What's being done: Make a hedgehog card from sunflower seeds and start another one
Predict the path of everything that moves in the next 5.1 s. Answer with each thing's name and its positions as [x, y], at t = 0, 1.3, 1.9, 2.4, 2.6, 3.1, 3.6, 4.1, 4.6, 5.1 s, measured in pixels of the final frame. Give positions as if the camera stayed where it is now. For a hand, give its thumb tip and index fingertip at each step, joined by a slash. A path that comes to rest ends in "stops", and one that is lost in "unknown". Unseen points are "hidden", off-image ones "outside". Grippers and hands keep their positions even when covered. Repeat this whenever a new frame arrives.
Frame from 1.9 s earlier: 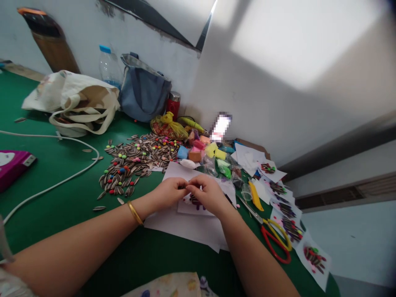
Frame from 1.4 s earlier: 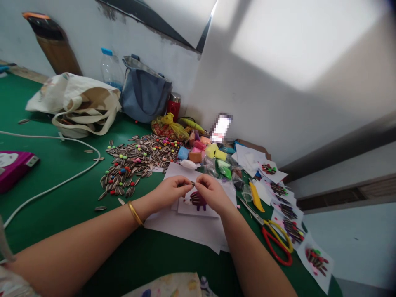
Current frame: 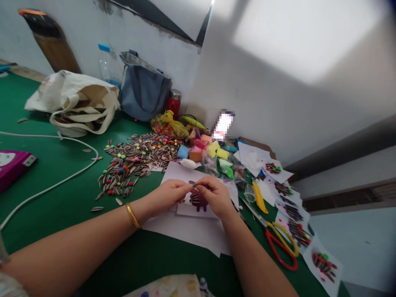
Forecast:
handful of sunflower seeds: hidden hidden hidden hidden hidden [174, 187] [180, 193] [180, 193] hidden hidden
striped sunflower seed: hidden hidden hidden hidden hidden hidden [191, 187] [191, 186] [202, 196] [198, 196]
left hand: [196, 186]/[185, 199] [188, 199]/[192, 196] [187, 199]/[193, 196] [186, 199]/[192, 196] [187, 197]/[192, 193] [181, 169]/[189, 177] [177, 172]/[195, 179] [180, 171]/[194, 179] [188, 184]/[188, 190] [188, 185]/[187, 191]
right hand: [198, 186]/[196, 186] [200, 190]/[195, 192] [199, 190]/[195, 192] [200, 190]/[196, 192] [203, 187]/[197, 189] [207, 183]/[200, 181] [195, 193]/[191, 184] [203, 188]/[195, 185] [207, 197]/[201, 196] [202, 195]/[198, 195]

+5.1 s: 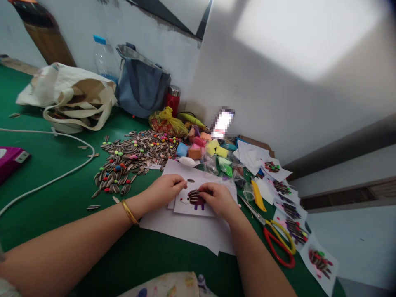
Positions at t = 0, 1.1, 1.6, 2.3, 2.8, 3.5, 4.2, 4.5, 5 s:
striped sunflower seed: hidden hidden hidden hidden hidden [194, 190] [202, 197] [198, 198] [197, 198]
left hand: [186, 183]/[186, 190] [183, 188]/[180, 194] [183, 189]/[180, 196] [177, 171]/[189, 175] [181, 172]/[193, 179] [196, 191]/[194, 197] [184, 183]/[184, 186] [182, 186]/[181, 190] [181, 186]/[181, 190]
right hand: [201, 194]/[197, 193] [200, 194]/[195, 194] [213, 189]/[207, 186] [197, 193]/[191, 191] [199, 191]/[195, 191] [199, 193]/[196, 192] [207, 196]/[204, 197] [203, 197]/[200, 197] [201, 197]/[199, 198]

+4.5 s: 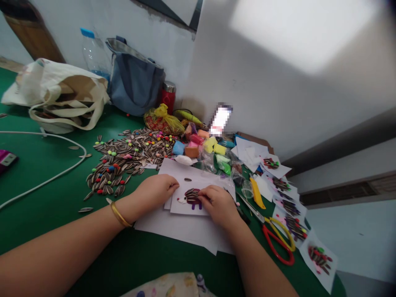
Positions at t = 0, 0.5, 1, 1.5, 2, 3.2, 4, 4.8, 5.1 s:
handful of sunflower seeds: hidden hidden hidden [172, 193] [179, 203] hidden hidden hidden hidden
striped sunflower seed: hidden hidden hidden hidden [189, 197] [193, 197] [198, 200] [195, 201] [194, 201]
left hand: [178, 186]/[178, 189] [177, 186]/[178, 189] [178, 186]/[178, 189] [183, 184]/[192, 188] [193, 194]/[199, 191] [197, 198]/[192, 205] [183, 181]/[182, 185] stops
right hand: [200, 197]/[198, 196] [199, 197]/[196, 197] [198, 196]/[196, 197] [207, 190]/[203, 188] [194, 201]/[188, 196] [195, 201]/[194, 200] [204, 201]/[198, 199] [200, 201]/[197, 203] [199, 202]/[197, 204]

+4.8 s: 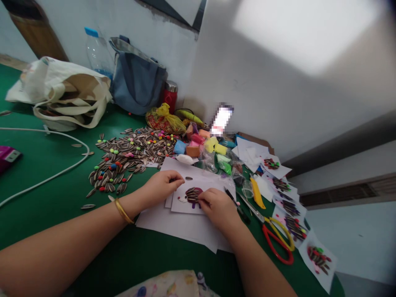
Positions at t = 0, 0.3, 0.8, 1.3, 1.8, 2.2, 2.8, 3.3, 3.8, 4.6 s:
handful of sunflower seeds: hidden hidden hidden [178, 195] [183, 204] hidden hidden hidden hidden [178, 197]
striped sunflower seed: hidden hidden hidden hidden [190, 199] [194, 195] [199, 188] [197, 189] [196, 189] hidden
left hand: [184, 181]/[184, 184] [184, 181]/[183, 185] [186, 181]/[184, 185] [186, 172]/[196, 190] [195, 185]/[194, 210] [197, 194]/[190, 202] [183, 184]/[185, 186] [180, 188]/[182, 188] [180, 188]/[182, 189] [189, 175]/[195, 195]
right hand: [201, 199]/[198, 201] [200, 200]/[198, 203] [200, 200]/[197, 202] [201, 196]/[195, 192] [195, 201]/[190, 205] [196, 198]/[194, 195] [203, 186]/[200, 186] [202, 187]/[197, 187] [201, 187]/[196, 187] [188, 202]/[184, 192]

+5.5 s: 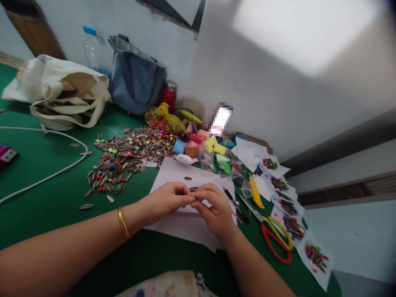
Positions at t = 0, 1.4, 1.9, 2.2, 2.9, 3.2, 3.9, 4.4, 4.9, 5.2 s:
striped sunflower seed: [194, 196] [206, 186] [202, 188] [199, 188] stops
left hand: [198, 198]/[191, 203] [185, 177]/[185, 183] [181, 183]/[180, 186] [177, 186]/[178, 183] [177, 186]/[179, 183] [177, 186]/[178, 183] [177, 186]/[180, 183] [177, 186]/[180, 182] [177, 185]/[181, 179] [183, 170]/[191, 180]
right hand: [193, 201]/[191, 197] [211, 185]/[209, 187] [207, 188]/[205, 189] [204, 188]/[201, 189] [202, 187]/[200, 189] [201, 187]/[198, 188] [204, 190]/[200, 187] [202, 188]/[199, 189] [205, 186]/[200, 186] [205, 187]/[198, 185]

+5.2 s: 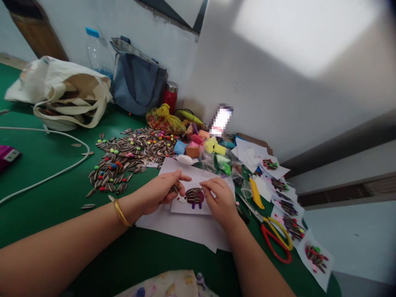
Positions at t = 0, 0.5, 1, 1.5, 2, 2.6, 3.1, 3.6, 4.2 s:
handful of sunflower seeds: [174, 189] [182, 203] hidden hidden hidden hidden hidden hidden hidden
striped sunflower seed: hidden hidden [194, 194] [206, 191] [201, 191] stops
left hand: [184, 170]/[191, 180] [194, 182]/[193, 203] [196, 194]/[191, 202] [183, 203]/[185, 182] [178, 208]/[181, 182] [178, 208]/[181, 183] [177, 206]/[181, 183] stops
right hand: [205, 187]/[198, 185] [190, 200]/[184, 199] [197, 195]/[193, 196] [210, 190]/[208, 193] [204, 192]/[203, 193] [202, 192]/[201, 194] [200, 203]/[199, 202] [193, 218]/[194, 220] [194, 220]/[194, 219]

